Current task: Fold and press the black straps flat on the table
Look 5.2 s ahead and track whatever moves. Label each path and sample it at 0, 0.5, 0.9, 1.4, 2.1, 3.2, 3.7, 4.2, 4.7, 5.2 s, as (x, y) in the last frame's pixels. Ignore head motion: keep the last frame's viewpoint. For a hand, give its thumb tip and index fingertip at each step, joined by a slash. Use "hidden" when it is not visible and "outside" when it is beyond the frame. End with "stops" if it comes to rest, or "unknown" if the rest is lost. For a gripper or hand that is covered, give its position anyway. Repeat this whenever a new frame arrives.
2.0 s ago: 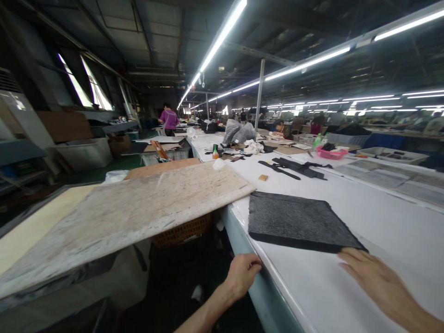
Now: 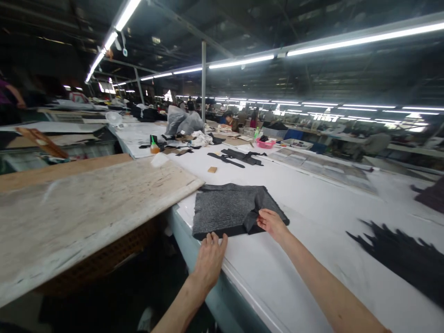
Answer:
black fabric strap: (257, 213) (349, 202) (327, 200) (284, 250) (279, 255) (277, 253) (276, 253) (270, 258) (266, 259) (250, 271)
left hand: (213, 250)/(225, 235) (218, 246)/(232, 235) (218, 248)/(230, 239) (241, 242)/(239, 246) (225, 260)/(233, 251) (223, 274)/(230, 273) (218, 276)/(228, 271) (217, 260)/(217, 274) (214, 267)/(211, 278) (202, 278)/(197, 287)
right hand: (257, 210)/(260, 214) (384, 190)/(392, 190) (328, 205)/(329, 207) (261, 260)/(257, 264) (241, 259)/(238, 261) (242, 263)/(242, 265) (241, 265)/(235, 263) (235, 266)/(229, 265) (243, 263)/(238, 263) (262, 262)/(255, 263)

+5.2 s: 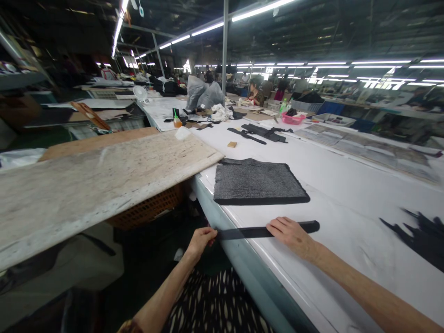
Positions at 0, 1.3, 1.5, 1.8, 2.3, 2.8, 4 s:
black fabric strap: (264, 232) (239, 237) (241, 236) (235, 238) (218, 246) (226, 241) hidden
left hand: (219, 232)/(215, 238) (239, 233)/(236, 240) (238, 233)/(236, 240) (231, 236)/(227, 243) (216, 243)/(213, 252) (225, 239)/(221, 251) unknown
right hand: (275, 228)/(267, 228) (252, 231)/(250, 233) (268, 228)/(263, 229) (263, 231)/(259, 231) (265, 231)/(260, 233) (248, 225)/(242, 227) unknown

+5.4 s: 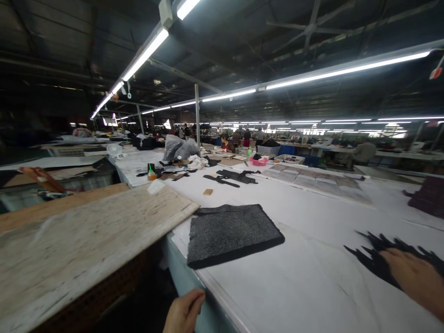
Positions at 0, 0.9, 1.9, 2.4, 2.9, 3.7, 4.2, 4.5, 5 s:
black fabric strap: hidden (245, 253) (239, 256) (282, 236) (324, 217) (281, 282) (279, 282) (279, 286) (277, 285)
left hand: (205, 292)/(203, 311) (210, 298)/(219, 301) (207, 289)/(217, 271) (212, 278)/(225, 262) (214, 275)/(226, 264) (227, 290)/(233, 272) (222, 291)/(230, 276) (220, 287)/(229, 284) (214, 283)/(224, 285)
right hand: (377, 258)/(371, 258) (219, 262)/(216, 268) (227, 244)/(224, 250) unknown

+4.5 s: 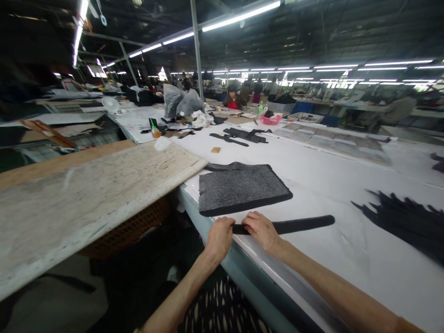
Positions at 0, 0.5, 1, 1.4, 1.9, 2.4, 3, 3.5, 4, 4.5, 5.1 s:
black fabric strap: (282, 228) (280, 227) (280, 226) (280, 226) (285, 231) (275, 227) (257, 230) (241, 240) (224, 251) (231, 244) (221, 251)
left hand: (229, 226)/(237, 225) (224, 224)/(232, 225) (226, 232)/(231, 233) (224, 235)/(231, 230) (211, 235)/(227, 228) (223, 229)/(221, 238) (211, 238)/(210, 245) (197, 251)/(194, 259) (187, 254)/(184, 263) (231, 240)/(229, 249) (220, 248)/(217, 257)
right hand: (245, 225)/(243, 228) (242, 223)/(240, 228) (241, 230)/(241, 232) (243, 231)/(241, 233) (248, 234)/(240, 231) (235, 233)/(232, 234) (253, 230)/(249, 230) (256, 234)/(251, 235) (237, 238)/(236, 241) (242, 236)/(241, 238) (246, 237)/(244, 238)

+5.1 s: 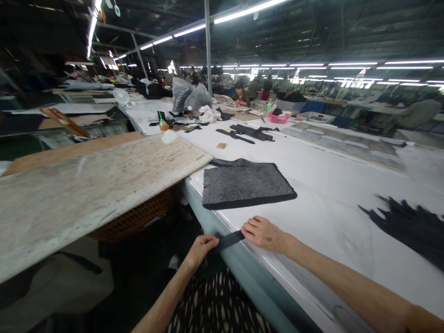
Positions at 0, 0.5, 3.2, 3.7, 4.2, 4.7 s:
black fabric strap: (222, 243) (212, 250) hidden hidden hidden hidden
left hand: (222, 240)/(218, 249) (211, 247)/(208, 257) unknown
right hand: (248, 231)/(246, 233) (257, 228)/(253, 230) unknown

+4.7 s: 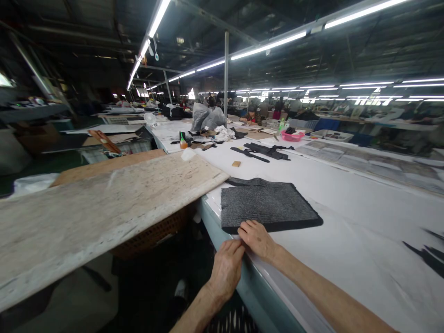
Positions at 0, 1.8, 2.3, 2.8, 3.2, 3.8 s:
black fabric strap: (276, 227) hidden (377, 206) (350, 231) (321, 260) (291, 256)
left hand: (238, 253)/(247, 253) (246, 245)/(248, 230) (234, 241)/(245, 231) (241, 234)/(252, 228) (269, 231)/(270, 248) (259, 262)/(254, 257)

